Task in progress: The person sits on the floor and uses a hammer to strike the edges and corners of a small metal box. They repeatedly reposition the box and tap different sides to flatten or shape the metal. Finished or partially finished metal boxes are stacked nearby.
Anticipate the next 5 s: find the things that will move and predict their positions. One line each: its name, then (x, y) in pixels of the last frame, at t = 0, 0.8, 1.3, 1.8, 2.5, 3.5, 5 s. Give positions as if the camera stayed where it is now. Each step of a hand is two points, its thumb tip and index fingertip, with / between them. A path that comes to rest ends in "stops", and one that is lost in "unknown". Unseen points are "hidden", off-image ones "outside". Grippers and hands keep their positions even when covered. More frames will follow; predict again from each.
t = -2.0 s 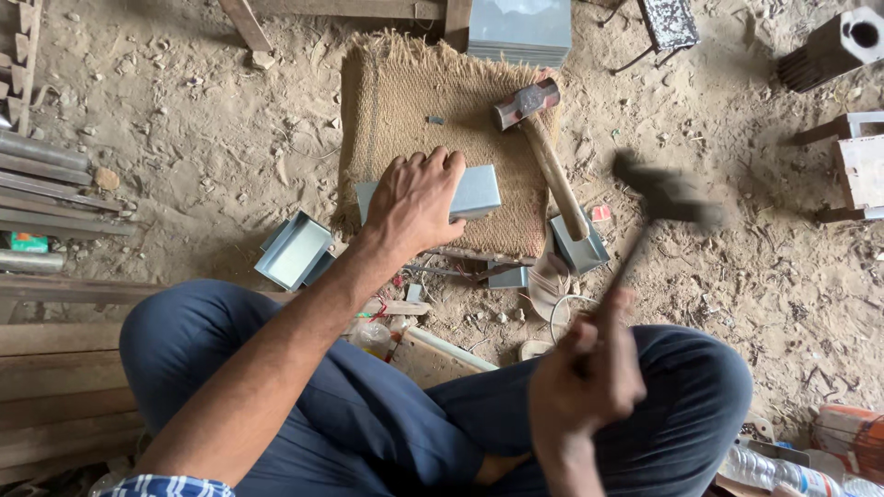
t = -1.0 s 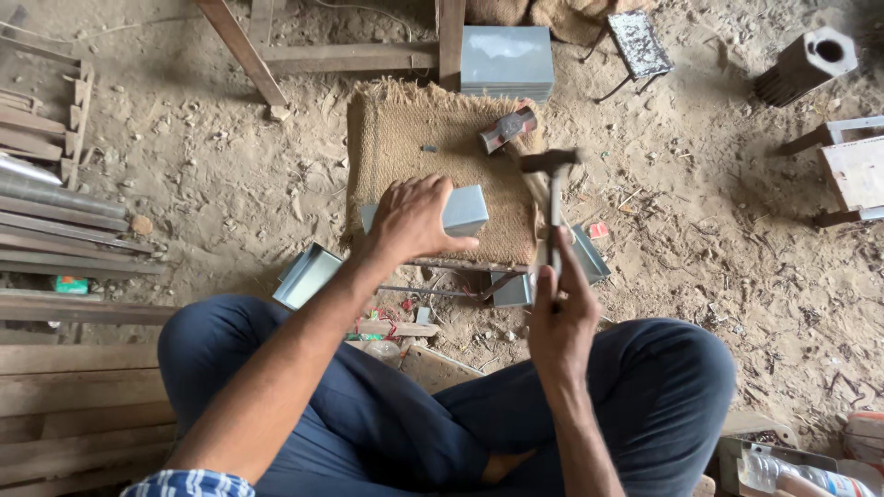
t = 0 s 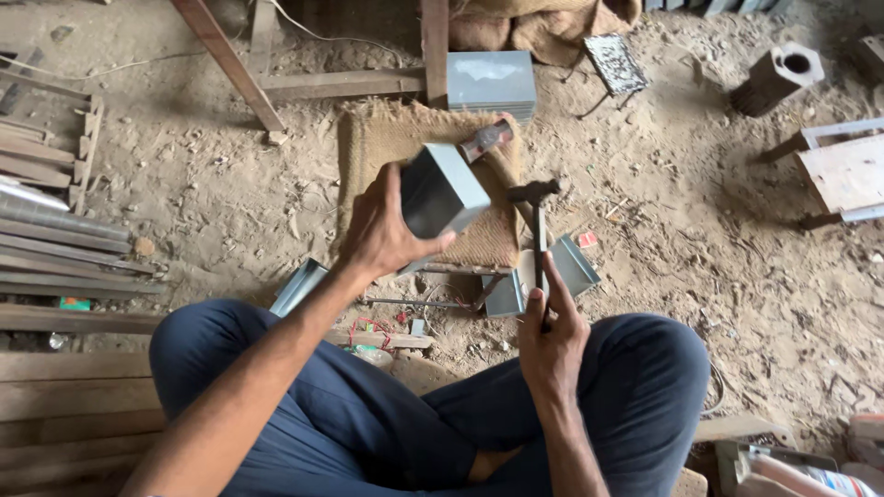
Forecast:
gray sheet metal box: (439, 192) (414, 190) (416, 191) (419, 191) (416, 192) (400, 184) (442, 268)
ball-peen hammer with metal handle: (539, 235) (508, 187) (528, 194) (509, 209) (472, 204) (507, 236) (523, 237)
left hand: (452, 242)/(391, 159) (442, 223)/(386, 181) (440, 224)/(391, 180) (442, 227)/(388, 181) (440, 228)/(387, 180) (422, 223)/(374, 169) (430, 263)/(404, 271)
right hand: (536, 291)/(550, 255) (511, 260)/(520, 218) (528, 273)/(539, 235) (515, 279)/(519, 242) (504, 282)/(495, 235) (508, 293)/(522, 262) (526, 283)/(536, 250)

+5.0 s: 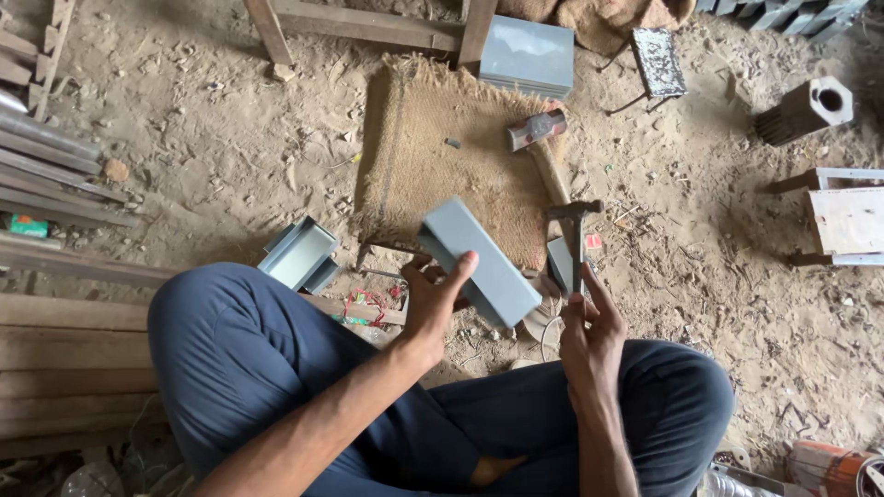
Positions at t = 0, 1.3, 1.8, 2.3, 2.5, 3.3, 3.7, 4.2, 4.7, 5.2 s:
gray sheet metal box: (479, 265) (441, 174) (442, 190) (439, 190) (438, 192) (438, 193) (443, 193) (440, 193) (438, 191) (441, 209)
ball-peen hammer with metal handle: (576, 248) (590, 256) (529, 266) (505, 246) (490, 239) (532, 227) (612, 238) (563, 235) (524, 234) (548, 244)
left hand: (475, 261)/(431, 259) (427, 178)/(432, 125) (450, 175)/(464, 156) (449, 173)/(466, 154) (448, 176)/(465, 156) (443, 179)/(461, 160) (444, 180)/(457, 162) (442, 177)/(454, 157) (442, 179)/(455, 157) (453, 222)/(450, 167)
right hand: (572, 300)/(587, 265) (570, 307)/(570, 302) (537, 317)/(515, 314) (505, 302)/(487, 317) (494, 281)/(486, 300) (529, 276)/(508, 297) (596, 300)/(556, 309) (559, 291)/(526, 307) (531, 284)/(506, 312) (551, 282)/(538, 289)

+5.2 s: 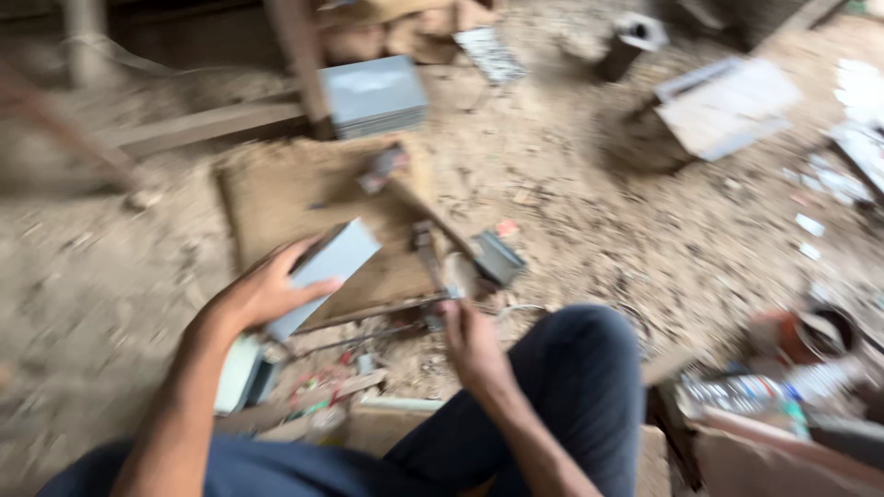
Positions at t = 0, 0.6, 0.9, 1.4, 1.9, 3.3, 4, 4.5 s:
gray sheet metal box: (323, 277) (323, 283) (333, 282) (309, 258) (311, 265) (327, 292) (323, 260) (318, 268)
ball-peen hammer with metal handle: (434, 265) (406, 282) (393, 284) (400, 279) (409, 291) (429, 266) (482, 188) (399, 205)
left hand: (337, 286)/(318, 233) (357, 320)/(304, 244) (360, 314)/(322, 253) (361, 288)/(286, 231) (365, 298)/(277, 242) (342, 274)/(317, 246) (331, 258)/(314, 232) (329, 256)/(317, 236)
right hand: (450, 300)/(446, 309) (421, 322)/(429, 284) (410, 325)/(426, 280) (417, 318)/(429, 303) (417, 334)/(429, 313) (447, 306)/(439, 313) (467, 262)/(462, 262) (437, 263)/(439, 270)

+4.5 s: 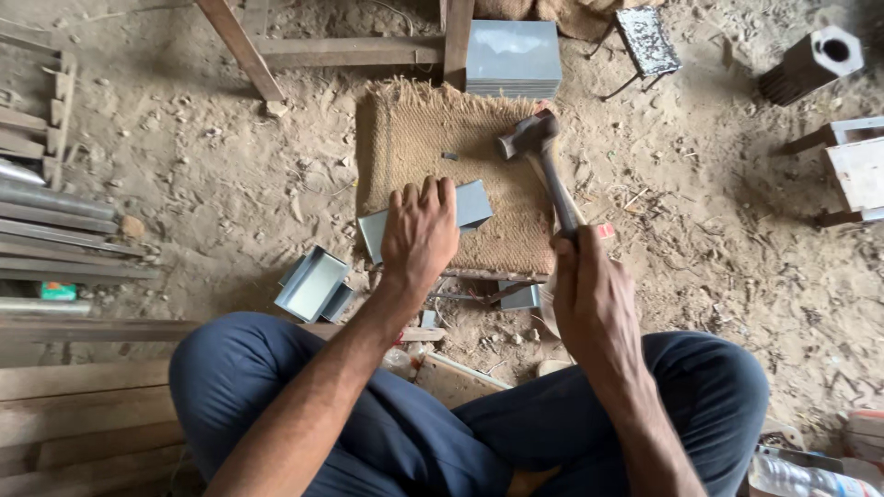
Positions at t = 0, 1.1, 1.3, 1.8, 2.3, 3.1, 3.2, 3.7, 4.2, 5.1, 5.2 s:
gray sheet metal box: (431, 218) (432, 219) (440, 217) (436, 213) (430, 215) (445, 194) (445, 192) (450, 194) (452, 196) (459, 198) (449, 198)
ball-peen hammer with metal handle: (551, 179) (525, 242) (548, 246) (548, 237) (590, 255) (540, 274) (526, 281) (557, 317) (557, 264) (529, 275) (536, 283)
left hand: (444, 210)/(441, 187) (450, 214)/(444, 180) (449, 213)/(446, 179) (446, 210)/(444, 183) (461, 224)/(448, 169) (462, 180)/(412, 154) (461, 177)/(413, 154) (460, 182)/(445, 167) (461, 187)/(422, 156) (465, 192)/(425, 170) (465, 190)/(422, 170)
right hand: (572, 249)/(568, 256) (528, 303)/(534, 290) (530, 304)/(535, 294) (530, 304)/(530, 293) (575, 313)/(560, 326) (538, 323)/(527, 325) (529, 331)/(519, 333) (516, 353)/(520, 343) (540, 333)/(536, 335) (539, 328)/(531, 343) (548, 323)/(529, 341)

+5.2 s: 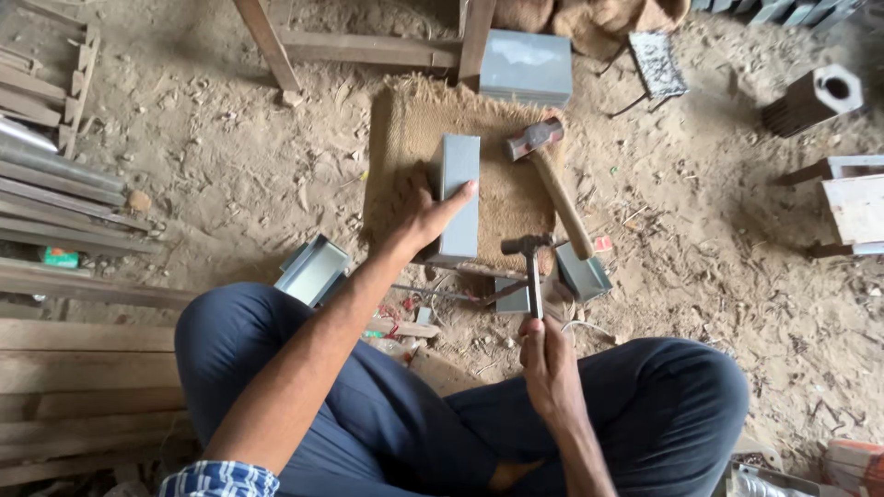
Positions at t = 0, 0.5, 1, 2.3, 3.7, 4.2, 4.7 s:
gray sheet metal box: (457, 196) (461, 198) (466, 182) (486, 178) (487, 182) (491, 186) (428, 202)
ball-peen hammer with metal handle: (533, 279) (544, 277) (528, 277) (557, 261) (618, 232) (563, 291) (552, 226)
left hand: (473, 189)/(433, 168) (480, 198)/(422, 184) (484, 193)/(457, 127) (504, 215)/(453, 142) (507, 222)/(453, 146) (503, 226)/(474, 133) (426, 190)/(435, 174)
right hand: (542, 316)/(522, 334) (549, 312)/(523, 328) (535, 312)/(513, 328) (553, 320)/(537, 328) (588, 295)/(581, 303) (555, 338)/(541, 348) (557, 314)/(577, 243)

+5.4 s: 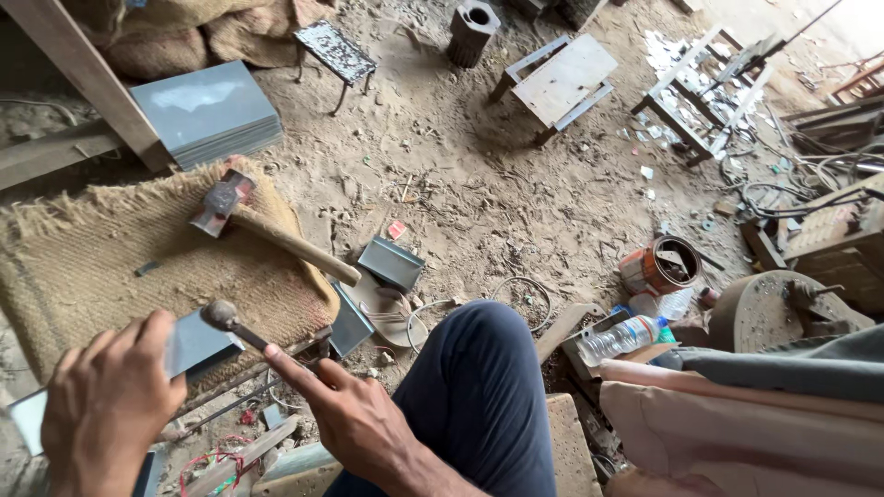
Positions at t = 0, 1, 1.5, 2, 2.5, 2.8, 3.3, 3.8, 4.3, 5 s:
gray sheet metal box: (159, 366) (150, 379) (184, 362) (188, 360) (186, 358) stops
ball-peen hammer with metal handle: (251, 338) (255, 343) (264, 323) (258, 319) (257, 329) (271, 305) (273, 324) (275, 354) (276, 354) (309, 341)
left hand: (175, 367)/(163, 326) (169, 359)/(170, 337) (198, 331)/(182, 307) (199, 325)/(181, 297) (204, 325)/(179, 294) (199, 327)/(182, 296) (196, 330)/(181, 294) (195, 319)/(177, 291) (191, 326)/(181, 292) (196, 321)/(184, 300)
right hand: (318, 394)/(276, 347) (295, 381)/(266, 354) (303, 373)/(275, 328) (294, 368)/(271, 320) (301, 377)/(272, 335) (318, 379)/(295, 333) (323, 388)/(293, 344) (327, 398)/(303, 359) (322, 401)/(295, 358) (349, 396)/(330, 348)

